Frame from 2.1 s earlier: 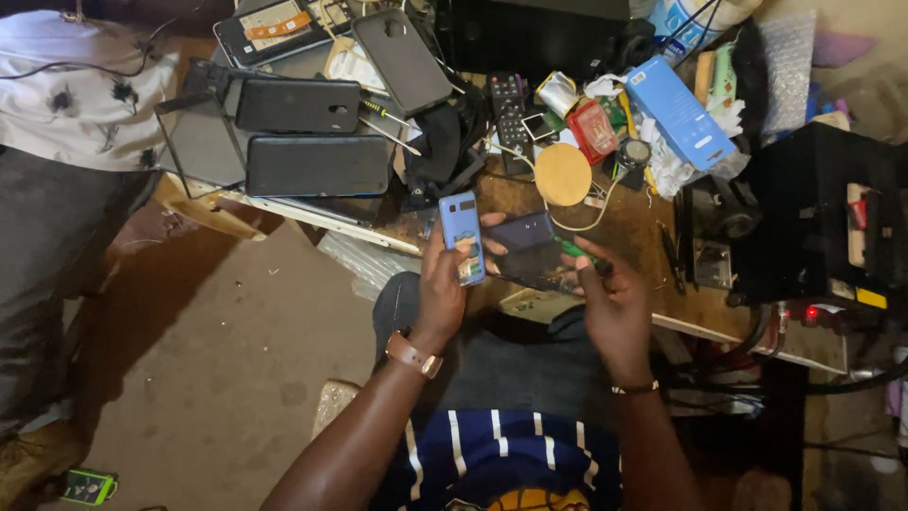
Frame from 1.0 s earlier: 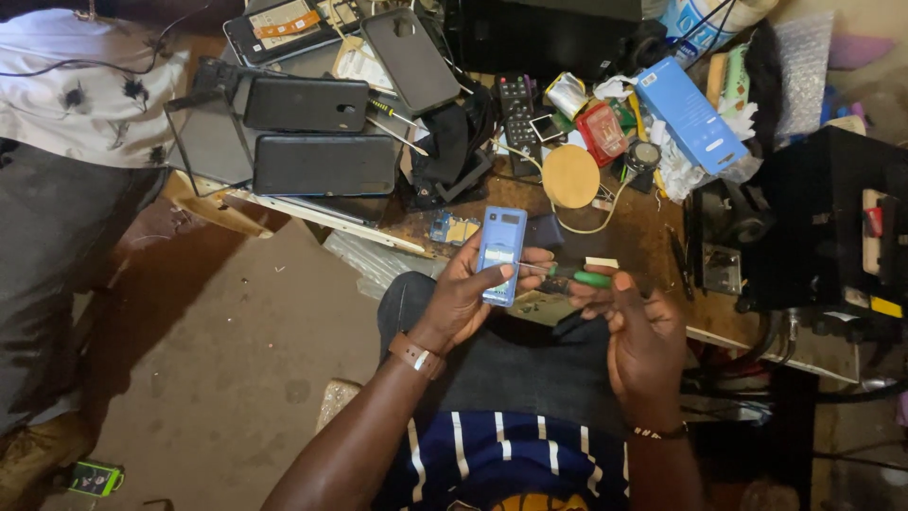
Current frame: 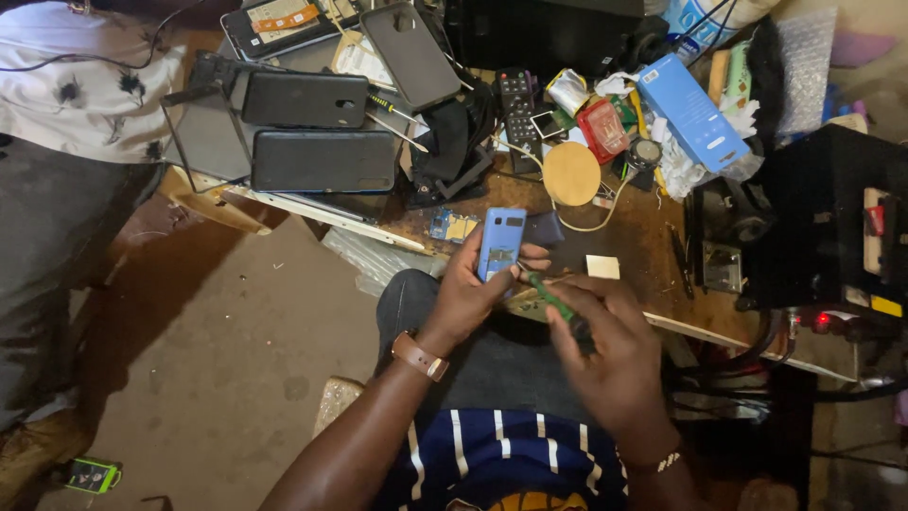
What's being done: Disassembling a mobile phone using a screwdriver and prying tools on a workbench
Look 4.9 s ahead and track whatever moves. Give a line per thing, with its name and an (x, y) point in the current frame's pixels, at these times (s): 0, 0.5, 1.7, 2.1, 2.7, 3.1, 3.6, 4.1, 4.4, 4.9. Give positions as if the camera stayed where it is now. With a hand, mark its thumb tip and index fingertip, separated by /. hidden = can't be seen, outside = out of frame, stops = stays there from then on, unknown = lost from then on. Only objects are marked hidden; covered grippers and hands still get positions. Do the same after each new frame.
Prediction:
green-handled screwdriver: (555, 302) (553, 290) (567, 293) (564, 291) (565, 290) (587, 281) (579, 253) (580, 251) (580, 251) (597, 291)
left hand: (521, 265)/(517, 224) (513, 264)/(502, 215) (515, 266)/(509, 222) (513, 266)/(509, 225) (516, 270)/(516, 234) (521, 267)/(511, 224) (489, 254)/(483, 222) (500, 255)/(499, 222) (500, 254)/(501, 222) (476, 240)/(529, 230)
right hand: (557, 309)/(551, 284) (555, 303)/(551, 256) (562, 291)/(569, 266) (556, 290)/(570, 258) (555, 285)/(568, 264) (593, 280)/(589, 274) (591, 266)/(582, 239) (590, 267)/(581, 242) (595, 267)/(586, 242) (621, 296)/(606, 291)

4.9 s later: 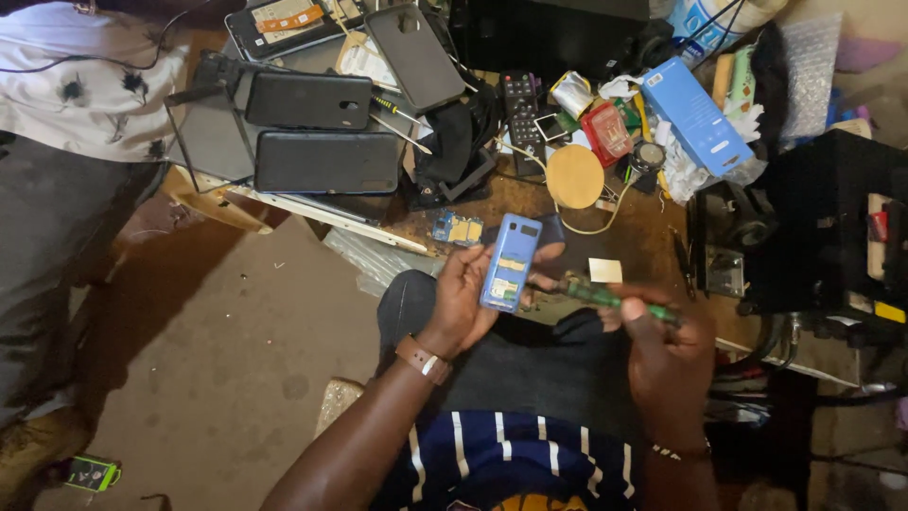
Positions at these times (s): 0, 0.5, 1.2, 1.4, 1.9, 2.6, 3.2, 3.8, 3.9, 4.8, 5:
small blue mobile phone: (511, 263) (507, 258) (507, 258) (504, 260) (497, 254) (497, 255) (497, 256) (506, 283) (518, 298) (614, 358) (608, 360)
green-handled screwdriver: (603, 297) (551, 321) (548, 318) (533, 329) (525, 333) (524, 332) (518, 329) (552, 398) (577, 419) (681, 473) (684, 480)
left hand: (482, 243)/(535, 233) (471, 236)/(532, 232) (472, 235)/(530, 232) (453, 226)/(527, 241) (433, 226)/(520, 226) (438, 225)/(519, 226) (440, 225)/(518, 224) (458, 264)/(517, 250) (471, 278)/(527, 260) (563, 341)/(628, 327) (559, 335)/(628, 328)
right hand: (628, 302)/(612, 296) (550, 322)/(541, 311) (540, 322)/(531, 306) (521, 331)/(515, 311) (517, 335)/(511, 318) (516, 333)/(509, 319) (511, 331)/(504, 317) (539, 396)/(540, 379) (567, 417)/(564, 403) (679, 487)/(684, 444) (683, 490)/(681, 452)

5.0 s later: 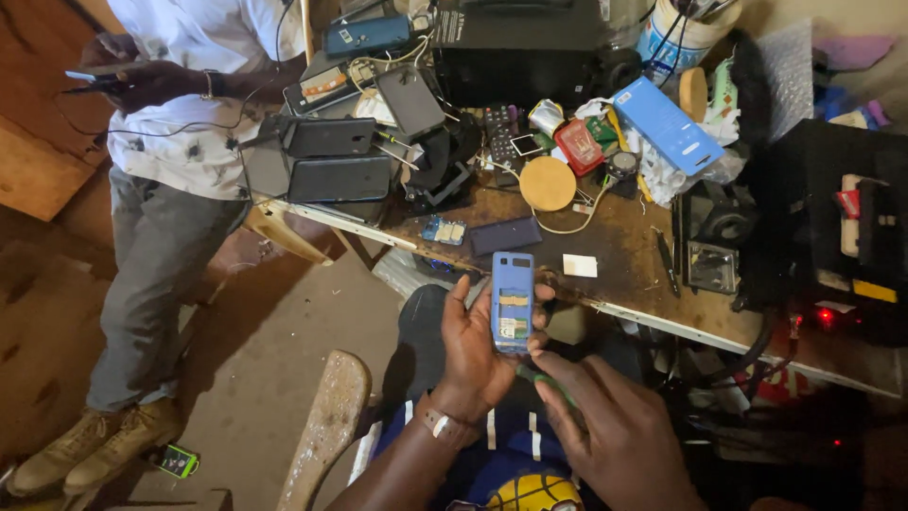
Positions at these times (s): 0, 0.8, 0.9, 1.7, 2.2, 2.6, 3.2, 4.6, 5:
green-handled screwdriver: (541, 379) (619, 358) (617, 359) (629, 367) (629, 368) (574, 394) (570, 394) (539, 389) (539, 383)
left hand: (468, 280)/(530, 276) (543, 319)/(543, 274) (543, 319)/(537, 279) (551, 327)/(540, 273) (512, 299)/(543, 272) (447, 277)/(520, 241) (457, 279)/(524, 241) (448, 282)/(515, 254) (453, 281)/(514, 264)
right hand: (541, 388)/(538, 355) (637, 361)/(641, 343) (637, 361)/(640, 344) (642, 362)/(655, 342) (639, 363)/(658, 340) (574, 400)/(585, 371) (565, 397)/(572, 365) (535, 397)/(537, 366) (534, 381)/(538, 368)

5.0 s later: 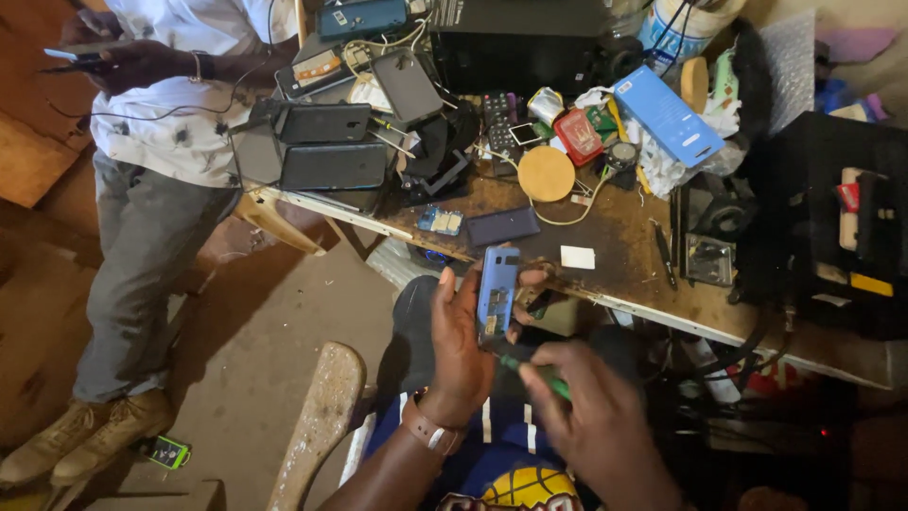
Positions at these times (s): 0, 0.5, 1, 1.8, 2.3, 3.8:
small blue mobile phone: (497, 295) (491, 298) (490, 303) (491, 300) (495, 300) (401, 252)
green-handled screwdriver: (538, 378) (532, 378) (541, 379) (534, 379) (543, 381) (538, 226)
left hand: (450, 274)/(512, 257) (447, 277)/(507, 270) (446, 281)/(502, 274) (448, 279)/(507, 273) (453, 281)/(507, 268) (372, 249)/(414, 236)
right hand: (533, 376)/(537, 363) (526, 386)/(527, 358) (526, 381)/(539, 342) (525, 386)/(528, 359) (526, 378)/(537, 352) (541, 225)/(537, 212)

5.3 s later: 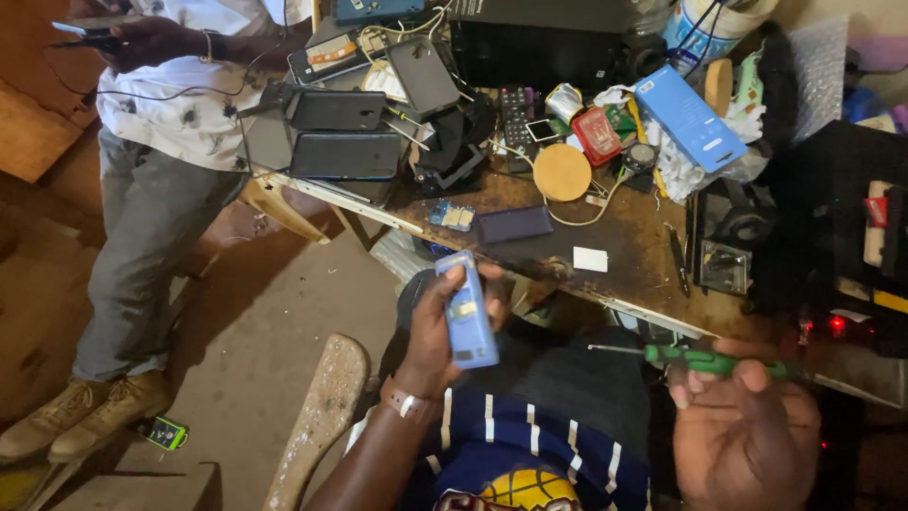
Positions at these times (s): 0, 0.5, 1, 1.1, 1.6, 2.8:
small blue mobile phone: (467, 309) (545, 383) (548, 391) (547, 390) (546, 389) (526, 335)
green-handled screwdriver: (695, 359) (666, 382) (659, 385) (657, 384) (657, 376) (610, 405)
left hand: (464, 273)/(501, 272) (551, 358)/(599, 309) (555, 369)/(605, 314) (555, 366)/(605, 309) (556, 371)/(606, 314) (538, 341)/(563, 281)
right hand: (750, 373)/(725, 363) (713, 406)/(690, 376) (698, 408)/(676, 378) (700, 405)/(677, 378) (698, 395)/(668, 364) (629, 436)/(612, 393)

